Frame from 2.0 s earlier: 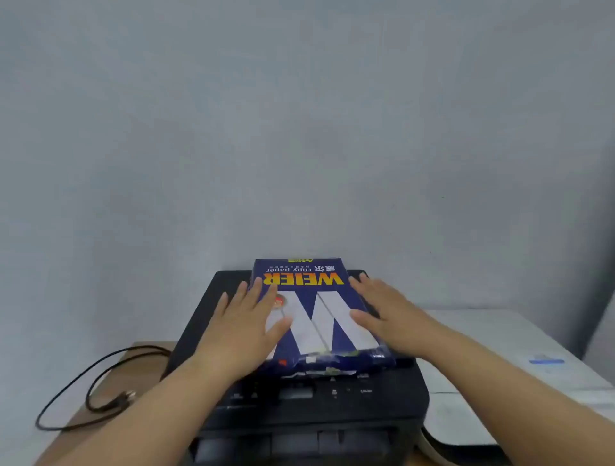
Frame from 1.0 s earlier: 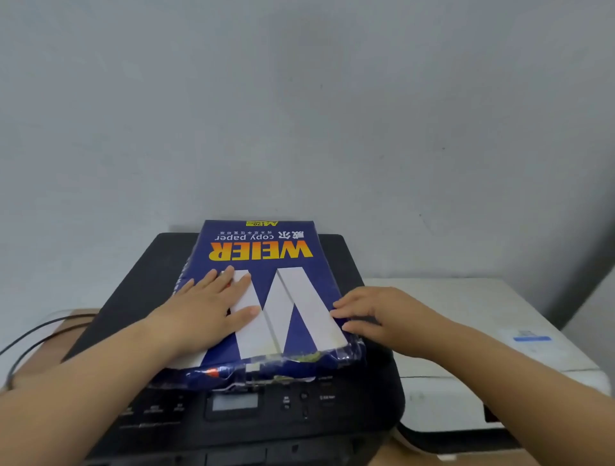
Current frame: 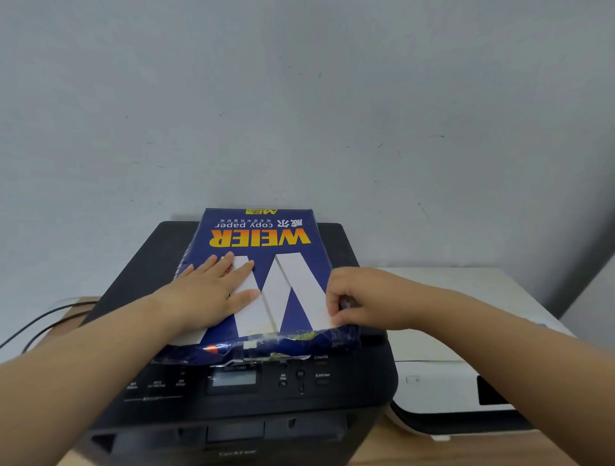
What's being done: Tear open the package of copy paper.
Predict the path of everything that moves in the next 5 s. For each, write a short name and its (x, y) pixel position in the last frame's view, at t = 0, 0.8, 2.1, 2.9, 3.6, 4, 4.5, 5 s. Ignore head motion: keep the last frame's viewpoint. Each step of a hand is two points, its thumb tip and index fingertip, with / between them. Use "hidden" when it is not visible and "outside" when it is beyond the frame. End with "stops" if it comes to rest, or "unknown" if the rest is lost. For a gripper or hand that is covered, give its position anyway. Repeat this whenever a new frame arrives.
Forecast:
right hand: (332, 316)/(333, 317) (349, 315)/(340, 313) (284, 310)/(300, 331) (267, 323)/(276, 320) (275, 326)/(285, 306) (269, 317)/(271, 317) (273, 309)/(281, 314) (267, 310)/(273, 320)

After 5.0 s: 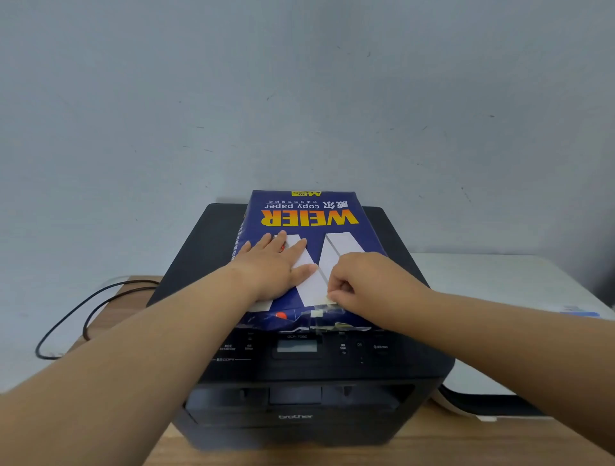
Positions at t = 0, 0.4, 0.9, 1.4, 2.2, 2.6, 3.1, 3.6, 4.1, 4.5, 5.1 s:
blue WEIER copy paper package: (308, 253) (312, 253) (315, 254) (317, 254) (303, 252) (298, 252) (299, 252) (298, 251) stops
left hand: (312, 263)/(305, 235) (311, 263)/(304, 235) (310, 263)/(303, 235) (305, 257)/(300, 233) (251, 271)/(275, 260) (251, 271)/(276, 263) (243, 271)/(264, 268) (253, 272)/(278, 264) (250, 272)/(274, 259) (245, 271)/(259, 273) (251, 274)/(276, 269)
right hand: (330, 281)/(333, 292) (341, 335)/(345, 333) (357, 362)/(359, 370) (298, 312)/(297, 290) (254, 282)/(247, 281) (243, 288)/(242, 289) (266, 285)/(269, 291) (239, 285)/(239, 283) (263, 296)/(262, 300) (268, 293)/(259, 295) (251, 283)/(256, 291)

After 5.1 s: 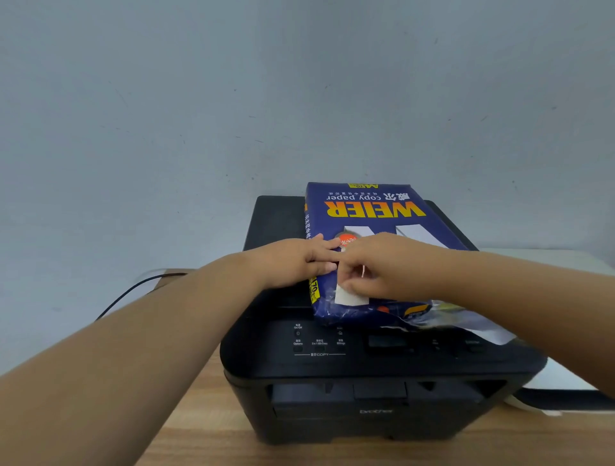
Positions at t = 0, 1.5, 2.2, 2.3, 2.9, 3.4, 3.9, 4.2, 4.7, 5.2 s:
blue WEIER copy paper package: (383, 244) (381, 245) (372, 245) (374, 245) (371, 245) (374, 242) (370, 239) (365, 234) stops
stack of white copy paper: hidden hidden hidden hidden hidden hidden (415, 303) (410, 295) (410, 291) (417, 293)
left hand: (334, 267)/(355, 262) (335, 266)/(352, 252) (335, 266)/(353, 253) (335, 267)/(355, 253) (349, 251)/(341, 265) (397, 306)/(439, 270) (375, 321)/(385, 316) (363, 328)/(372, 322) (356, 291)/(377, 277) (376, 291)/(381, 279)
right hand: (345, 278)/(348, 285) (350, 391)/(346, 381) (440, 352)/(450, 289) (438, 363)/(446, 301) (427, 427)/(421, 376) (441, 395)/(421, 364) (483, 354)/(471, 337) (459, 343)/(467, 336) (467, 328)/(460, 321) (483, 311)/(471, 323)

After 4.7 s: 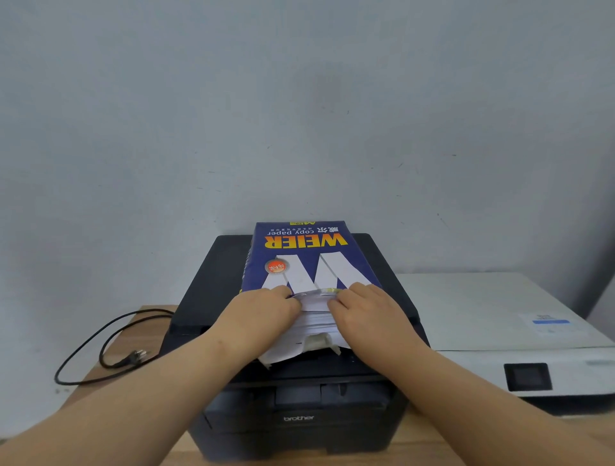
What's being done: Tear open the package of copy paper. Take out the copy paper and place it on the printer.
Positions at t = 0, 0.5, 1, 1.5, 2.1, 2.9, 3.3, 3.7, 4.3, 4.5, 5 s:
stack of white copy paper: (315, 306) (317, 307) (328, 320) (327, 365) (360, 455) outside (561, 321) (509, 313) (500, 309) stops
left hand: (267, 306)/(289, 295) (280, 305)/(290, 297) (287, 342)/(293, 339) (254, 343)/(259, 358) outside outside/(574, 449) (538, 328)/(534, 322) (490, 321)/(486, 321) (478, 314)/(461, 294) (479, 323)/(462, 305) (482, 338)/(461, 315)
right hand: (359, 334)/(349, 327) (362, 317)/(353, 327) (352, 316)/(361, 331) (413, 377)/(392, 385) (440, 408)/(407, 432) outside (600, 310)/(585, 310) (536, 308)/(526, 307) (528, 305)/(517, 287) (528, 315)/(517, 300) (569, 328)/(560, 308)

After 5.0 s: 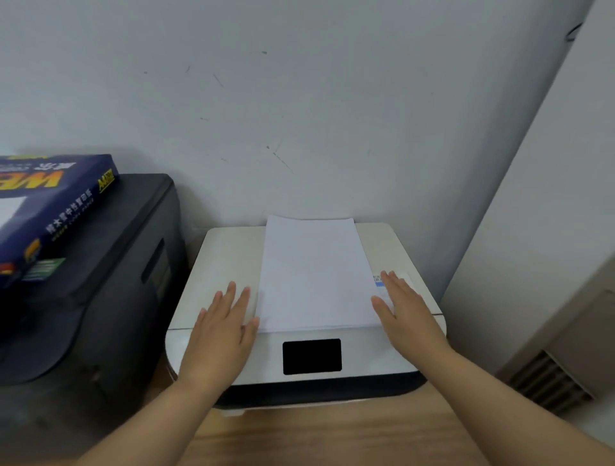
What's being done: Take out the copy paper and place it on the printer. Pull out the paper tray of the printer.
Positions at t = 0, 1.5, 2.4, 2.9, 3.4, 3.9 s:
white printer paper tray: (317, 404) (311, 409) (315, 412) (317, 428) (322, 443) (323, 459)
left hand: (254, 313)/(245, 282) (275, 418)/(275, 407) (235, 419)/(234, 413) (237, 447)/(227, 433) (239, 465)/(241, 419) outside/(241, 438)
right hand: (375, 295)/(382, 269) (333, 416)/(333, 407) (379, 404)/(395, 396) (383, 434)/(400, 429) (385, 463)/(402, 432) (399, 465)/(403, 438)

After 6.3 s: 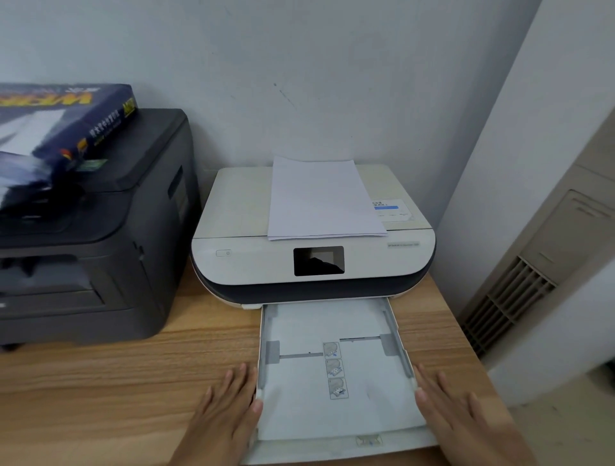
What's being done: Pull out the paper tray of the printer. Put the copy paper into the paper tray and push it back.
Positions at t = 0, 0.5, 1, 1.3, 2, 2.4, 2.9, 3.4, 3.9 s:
stack of white copy paper: (320, 196) (320, 196) (320, 196) (320, 196) (320, 196) (322, 186) (322, 194) (325, 195) (337, 279)
white printer paper tray: (335, 373) (333, 360) (331, 361) (326, 365) stops
left hand: (254, 410)/(255, 353) (248, 381)/(251, 353) (249, 387)/(255, 357) (250, 387)/(266, 368) (295, 245)/(283, 205) (287, 209)/(281, 194) (282, 205)/(291, 212) (279, 215)/(288, 215) (272, 334)/(287, 324)
right hand: (455, 390)/(422, 351) (416, 365)/(408, 348) (415, 371)/(407, 349) (409, 370)/(400, 357) (363, 243)/(362, 201) (372, 207)/(365, 196) (364, 197)/(357, 204) (377, 208)/(369, 205) (410, 320)/(391, 316)

